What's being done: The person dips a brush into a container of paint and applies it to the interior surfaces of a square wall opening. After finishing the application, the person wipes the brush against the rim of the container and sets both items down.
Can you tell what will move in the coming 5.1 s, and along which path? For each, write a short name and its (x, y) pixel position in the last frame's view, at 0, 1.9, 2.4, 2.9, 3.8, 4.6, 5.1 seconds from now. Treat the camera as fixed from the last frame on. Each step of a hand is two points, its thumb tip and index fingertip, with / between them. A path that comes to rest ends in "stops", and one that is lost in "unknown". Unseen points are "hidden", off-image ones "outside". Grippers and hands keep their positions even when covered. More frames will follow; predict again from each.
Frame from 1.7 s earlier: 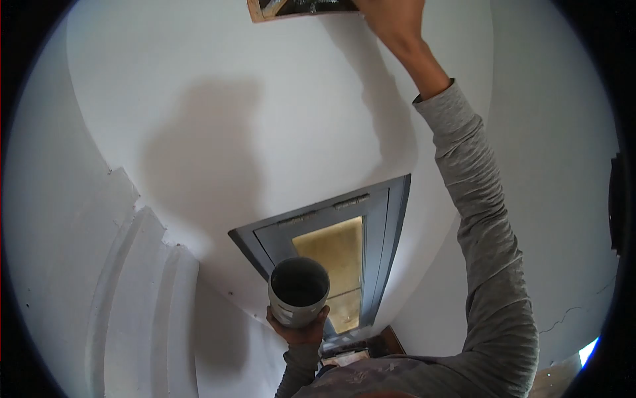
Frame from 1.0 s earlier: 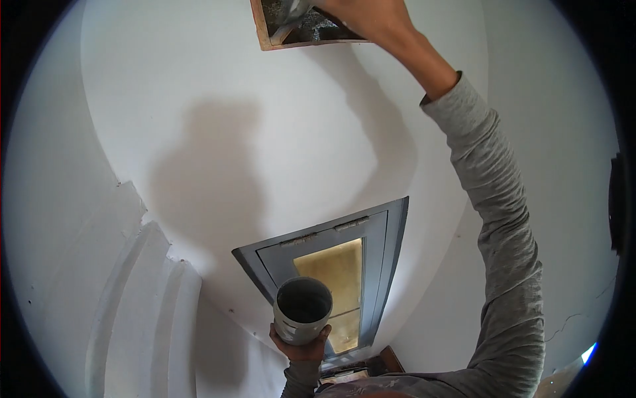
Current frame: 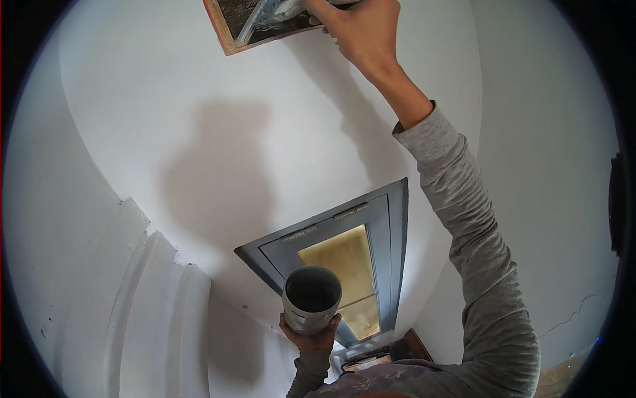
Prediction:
paintbrush with red-tipped handle: (302, 5) hidden hidden hidden (287, 12) (317, 4) (304, 12)
right hand: (305, 2)/(322, 19) outside/(308, 4) unknown

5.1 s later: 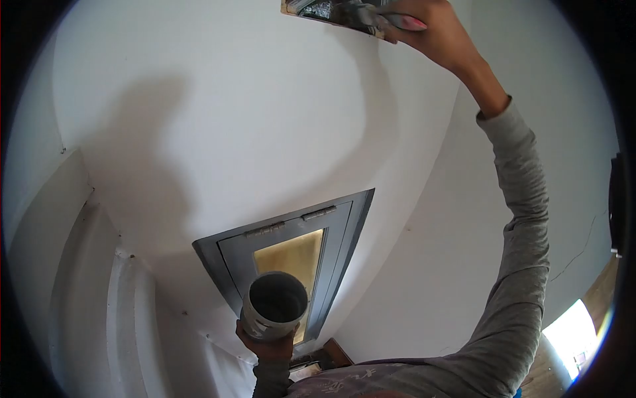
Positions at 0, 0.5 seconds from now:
paintbrush with red-tipped handle: (382, 18) (349, 5)
right hand: (383, 25)/(398, 22) (353, 9)/(366, 2)

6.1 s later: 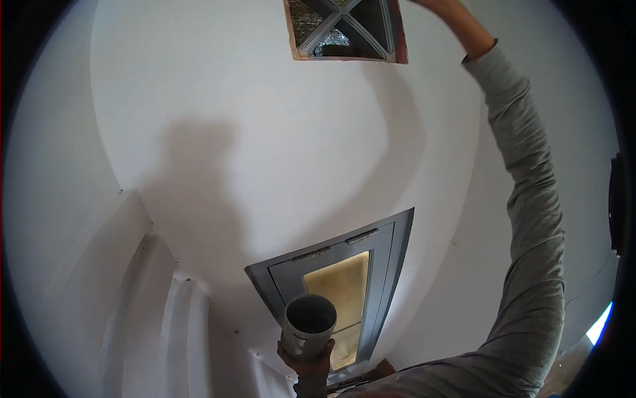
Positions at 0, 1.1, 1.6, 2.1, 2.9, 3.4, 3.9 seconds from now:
paintbrush with red-tipped handle: hidden hidden (348, 9) (338, 15) (321, 24) (333, 32) (343, 38)

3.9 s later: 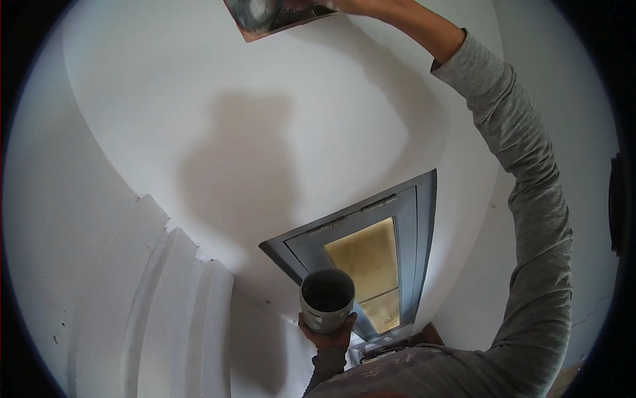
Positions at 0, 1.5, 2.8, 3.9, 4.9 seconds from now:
paintbrush with red-tipped handle: (273, 6) hidden outside outside outside

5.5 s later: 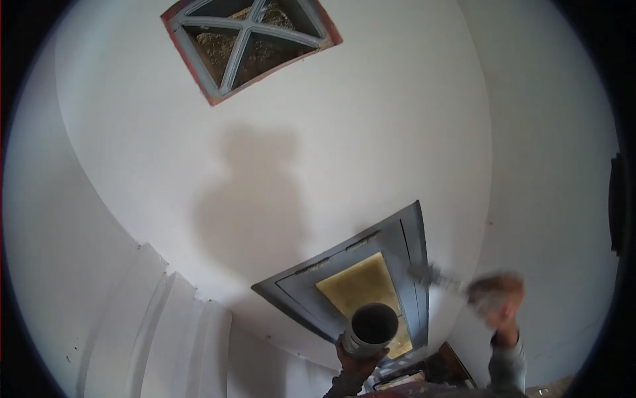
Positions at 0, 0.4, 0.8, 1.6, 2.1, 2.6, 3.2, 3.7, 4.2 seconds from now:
gray cylindrical paint container: (371, 330) (441, 303) (450, 308) (438, 310) (434, 316) (429, 316) stops
paintbrush with red-tipped handle: (457, 288) (489, 334) (500, 335) (496, 338) (504, 344) (507, 344) (474, 342) (441, 332) (469, 330)
left hand: (340, 338)/(363, 323) (410, 306)/(422, 292) (420, 291)/(440, 285) (417, 284)/(442, 280) (411, 287)/(438, 279) (409, 288)/(432, 283) (405, 291)/(435, 283) (406, 296)/(433, 291) (397, 293)/(430, 285)
right hand: (469, 297)/(472, 286) (491, 356)/(489, 352) (492, 357)/(495, 354) (512, 341)/(511, 339) (516, 349)/(516, 346) (516, 356)/(522, 349) (480, 357)/(485, 346) (447, 346)/(448, 341) (472, 339)/(477, 328)

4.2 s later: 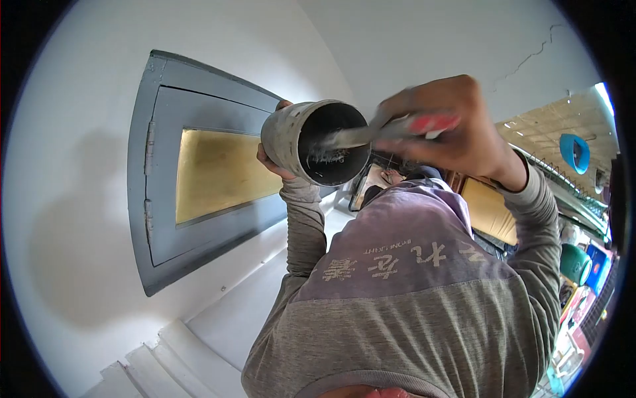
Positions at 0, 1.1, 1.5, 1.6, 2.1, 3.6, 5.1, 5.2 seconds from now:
gray cylindrical paint container: (316, 142) (306, 121) (298, 123) (300, 123) (295, 124) (263, 151) (225, 233) (228, 229)
paintbrush with red-tipped handle: (376, 132) (393, 92) (395, 89) (396, 88) (397, 94) (360, 95) hidden hidden
left hand: (249, 147)/(280, 105) (263, 142)/(280, 113) (256, 152)/(274, 121) (257, 154)/(276, 121) (254, 158)/(272, 124) (227, 196)/(235, 150) (267, 232)/(206, 250) (264, 233)/(208, 245)
right hand: (393, 142)/(387, 122) (423, 79)/(429, 75) (425, 73)/(436, 71) (429, 73)/(440, 70) (428, 74)/(445, 73) (401, 66)/(416, 65) unknown

